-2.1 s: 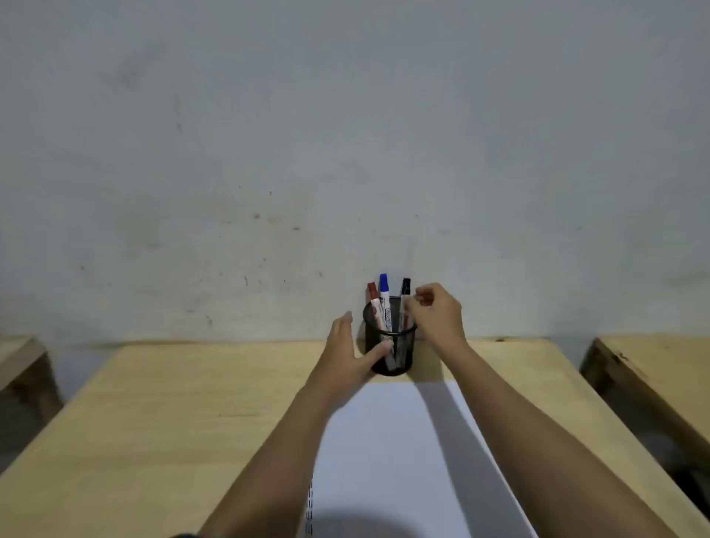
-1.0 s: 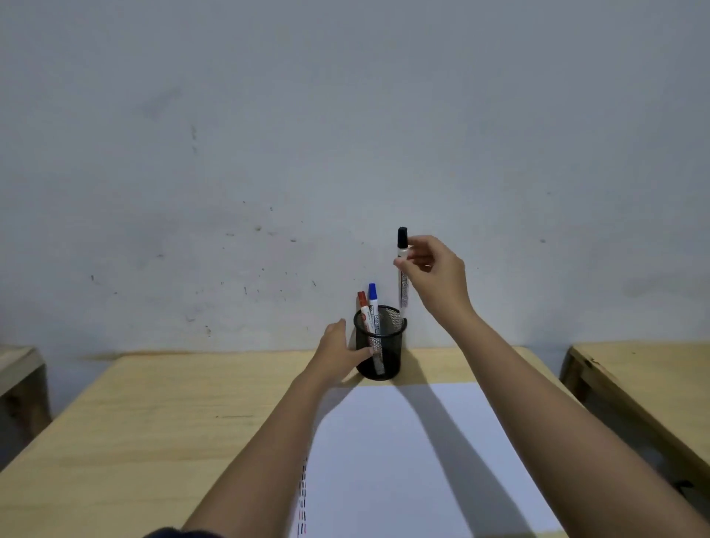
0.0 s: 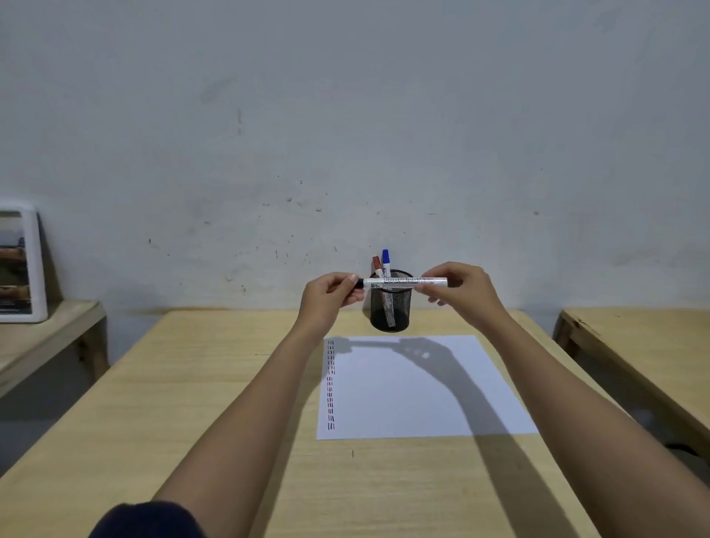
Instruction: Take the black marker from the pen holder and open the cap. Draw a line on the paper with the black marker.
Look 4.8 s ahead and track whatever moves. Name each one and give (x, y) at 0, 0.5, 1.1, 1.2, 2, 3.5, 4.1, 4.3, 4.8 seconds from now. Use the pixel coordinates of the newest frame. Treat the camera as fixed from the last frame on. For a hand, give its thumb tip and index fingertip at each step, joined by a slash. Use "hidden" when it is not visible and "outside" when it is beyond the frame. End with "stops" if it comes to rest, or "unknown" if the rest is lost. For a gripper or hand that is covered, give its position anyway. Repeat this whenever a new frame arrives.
black marker: (402, 282) (415, 286) (394, 293) (408, 291) (407, 311) (364, 314) (362, 314) (362, 313) (385, 312)
black marker cap: (358, 284) (374, 287) (350, 303) (323, 304) (302, 337) (303, 340) (303, 340) (303, 340) (322, 330)
left hand: (354, 278)/(359, 281) (369, 286)/(377, 285) (345, 297)/(355, 310) (319, 299)/(329, 313) (304, 345)/(303, 346) (339, 369)/(331, 346) (339, 368)/(330, 345) (339, 367)/(331, 345) (312, 336)/(311, 315)
right hand: (417, 286)/(423, 281) (413, 276)/(405, 280) (392, 285)/(381, 289) (407, 282)/(400, 286) (404, 302)/(401, 306) (346, 325)/(350, 323) (345, 327)/(350, 324) (346, 327)/(351, 324) (368, 308)/(369, 309)

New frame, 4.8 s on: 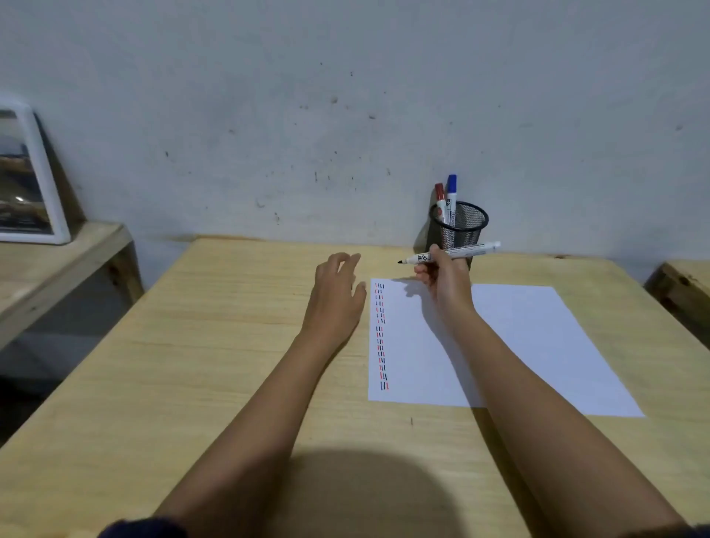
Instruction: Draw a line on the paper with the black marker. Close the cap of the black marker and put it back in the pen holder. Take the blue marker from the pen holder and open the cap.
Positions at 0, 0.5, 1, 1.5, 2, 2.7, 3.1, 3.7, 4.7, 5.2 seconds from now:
black marker: (450, 254) (480, 246) (487, 245) (482, 259) (470, 265) (439, 266) (499, 206) (481, 203) (460, 210) (456, 218)
black marker cap: (371, 272) (398, 262) (427, 254) (428, 262) (417, 266) (441, 212) (526, 163) (492, 171) (460, 180) (448, 184)
left hand: (360, 278)/(358, 253) (396, 260)/(395, 257) (427, 253)/(428, 249) (430, 257)/(428, 252) (419, 263)/(414, 256) (455, 221)/(451, 204) (446, 236)/(436, 230) (470, 249)/(447, 222) stops
right hand: (428, 248)/(429, 250) (455, 239)/(457, 244) (458, 241)/(455, 243) (452, 252)/(453, 253) (450, 262)/(451, 254) (432, 280)/(437, 268) (486, 217)/(496, 202) (482, 188)/(488, 201) (463, 205)/(460, 207) (449, 209)/(448, 216)

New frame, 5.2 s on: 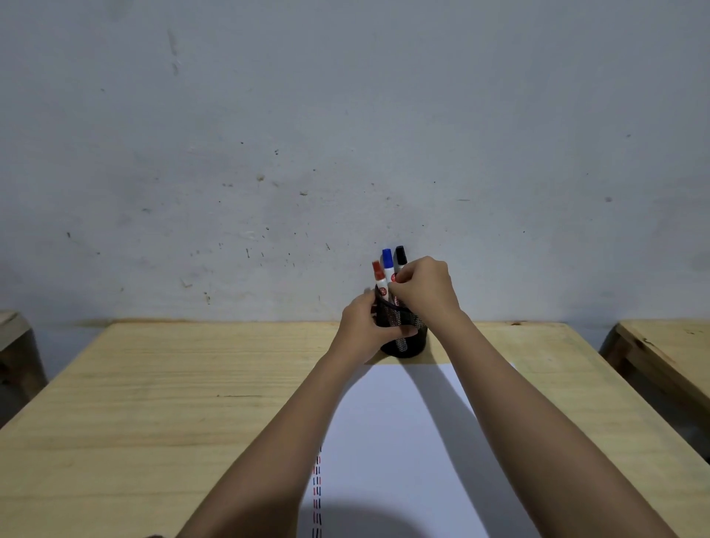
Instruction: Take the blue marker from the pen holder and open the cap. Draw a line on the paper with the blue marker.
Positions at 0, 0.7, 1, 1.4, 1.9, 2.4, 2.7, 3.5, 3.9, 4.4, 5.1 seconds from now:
blue marker: (394, 292) (448, 248) (418, 317) (419, 341) (443, 353) (465, 349) (421, 356) (414, 346) (373, 337) (367, 341) (364, 343)
blue marker cap: (387, 258) (454, 196) (399, 295) (358, 332) (369, 346) (308, 356) (269, 375) (276, 380) stops
left hand: (415, 330)/(395, 299) (399, 314)/(370, 283) (392, 277)/(399, 278) (353, 321)/(359, 317) (376, 347)/(381, 331) (305, 348)/(311, 359) (275, 381)/(272, 390) (313, 391)/(307, 367) (328, 427)/(323, 416) (328, 426)/(325, 396) (329, 427)/(326, 390)
right hand: (394, 284)/(395, 291) (449, 233)/(447, 230) (424, 317)/(413, 309) (432, 340)/(433, 333) (431, 333)/(428, 339) (447, 332)/(452, 335) (407, 343)/(406, 349) (373, 350)/(384, 345) (342, 349)/(354, 347) stops

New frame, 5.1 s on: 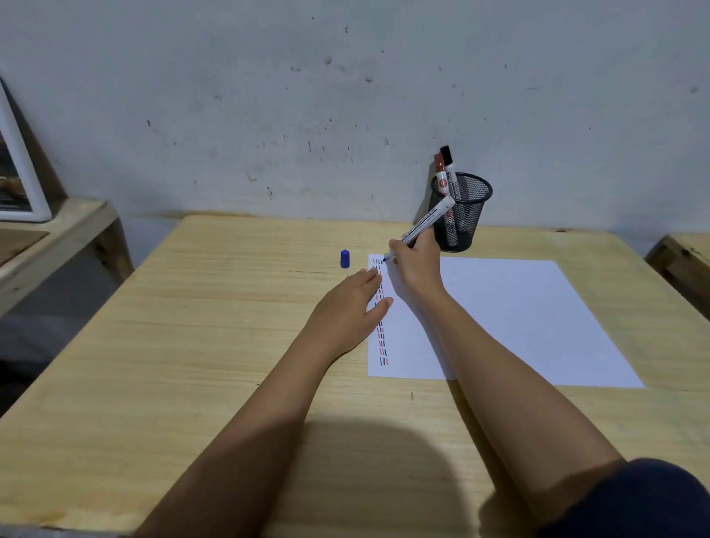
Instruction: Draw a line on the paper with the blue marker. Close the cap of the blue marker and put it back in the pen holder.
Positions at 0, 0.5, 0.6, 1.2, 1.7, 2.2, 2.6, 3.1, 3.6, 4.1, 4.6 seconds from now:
blue marker: (422, 227) (429, 229) (437, 229) (489, 211) (497, 222) (495, 229) (477, 229) (457, 249) (524, 143) (473, 182) (463, 192)
blue marker cap: (345, 258) (345, 258) (345, 258) (369, 239) (428, 225) (442, 237) (423, 228) (448, 203) (556, 98) (484, 147) (460, 157)
left hand: (388, 295)/(383, 271) (388, 295)/(382, 271) (381, 276)/(374, 256) (367, 235)/(372, 236) (426, 221)/(426, 217) (442, 230)/(438, 228) (425, 221)/(420, 216) (461, 190)/(458, 180) (463, 219)/(433, 198) (469, 223)/(448, 197) (467, 224)/(448, 197)
right hand: (397, 239)/(408, 234) (404, 241)/(413, 233) (409, 237)/(421, 230) (468, 205)/(467, 209) (473, 215)/(469, 219) (470, 221)/(471, 229) (480, 229)/(483, 221) (452, 266)/(457, 248) (510, 149)/(528, 130) (474, 170)/(477, 164) (461, 175)/(468, 169)

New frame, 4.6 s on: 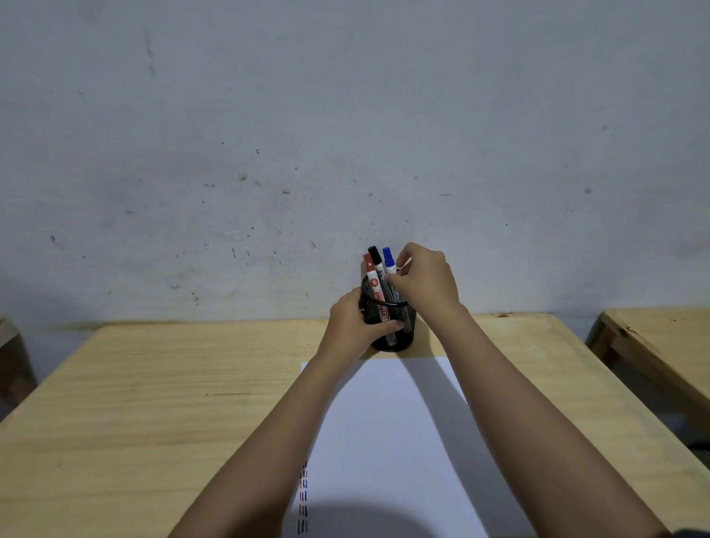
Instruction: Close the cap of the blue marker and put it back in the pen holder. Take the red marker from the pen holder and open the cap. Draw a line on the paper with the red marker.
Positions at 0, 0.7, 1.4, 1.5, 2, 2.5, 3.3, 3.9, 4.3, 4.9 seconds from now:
blue marker: (397, 288) (383, 298) stops
blue marker cap: (388, 256) (364, 273) stops
red marker: (377, 293) (376, 295) (416, 243) (416, 256) (400, 331) (429, 348) (402, 360) (415, 346) (379, 339) (356, 334)
red marker cap: (368, 263) (363, 267) (411, 192) (395, 215) (342, 320) hidden hidden hidden (263, 401) (263, 401)
left hand: (402, 324)/(382, 294) (396, 326)/(381, 295) (367, 296)/(345, 267) (359, 269)/(348, 249) (355, 320)/(358, 309) (359, 331)/(367, 344) (268, 401)/(261, 403) (303, 400)/(297, 371) (335, 442)/(322, 423) (335, 441)/(323, 398)
right hand: (391, 273)/(398, 267) (370, 286)/(373, 287) (414, 227)/(409, 216) (413, 249)/(401, 239) (426, 338)/(417, 326) (431, 334)/(424, 341) (400, 349)/(399, 354) (381, 347)/(388, 337) (342, 347)/(351, 345) (331, 349)/(338, 343)

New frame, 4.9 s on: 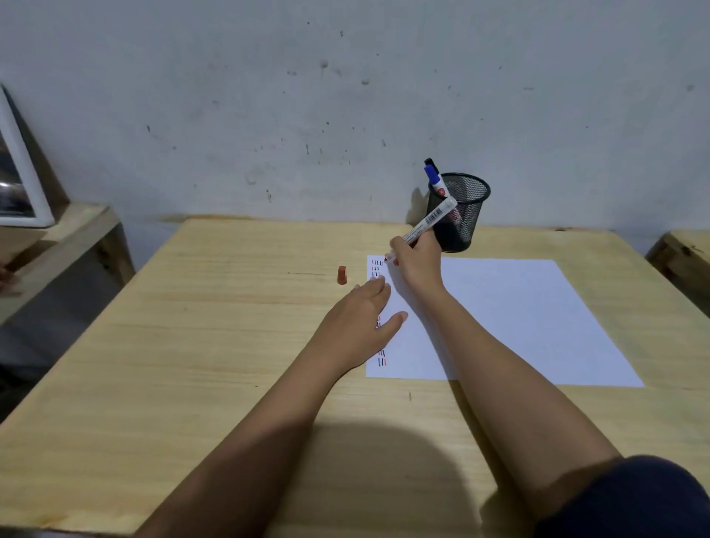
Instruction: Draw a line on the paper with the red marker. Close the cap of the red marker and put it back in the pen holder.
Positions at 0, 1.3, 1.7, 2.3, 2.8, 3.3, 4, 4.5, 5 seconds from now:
red marker: (423, 227) (437, 230) (474, 223) (490, 228) (501, 230) (466, 230) (487, 199) (473, 160) (452, 190)
red marker cap: (342, 275) (342, 275) (368, 260) (420, 230) (442, 233) (412, 223) (499, 147) (476, 120) (442, 161)
left hand: (403, 310)/(390, 280) (403, 304)/(387, 292) (344, 268)/(346, 270) (413, 229)/(414, 222) (443, 226)/(444, 223) (414, 221)/(407, 213) (447, 176)/(443, 178) (471, 225)/(446, 196) (465, 223)/(449, 194)
right hand: (397, 241)/(404, 236) (408, 231)/(414, 228) (449, 215)/(447, 219) (465, 218)/(461, 221) (463, 222)/(460, 226) (490, 227)/(490, 223) (479, 213)/(484, 204) (469, 154)/(469, 152) (457, 187)/(456, 185)

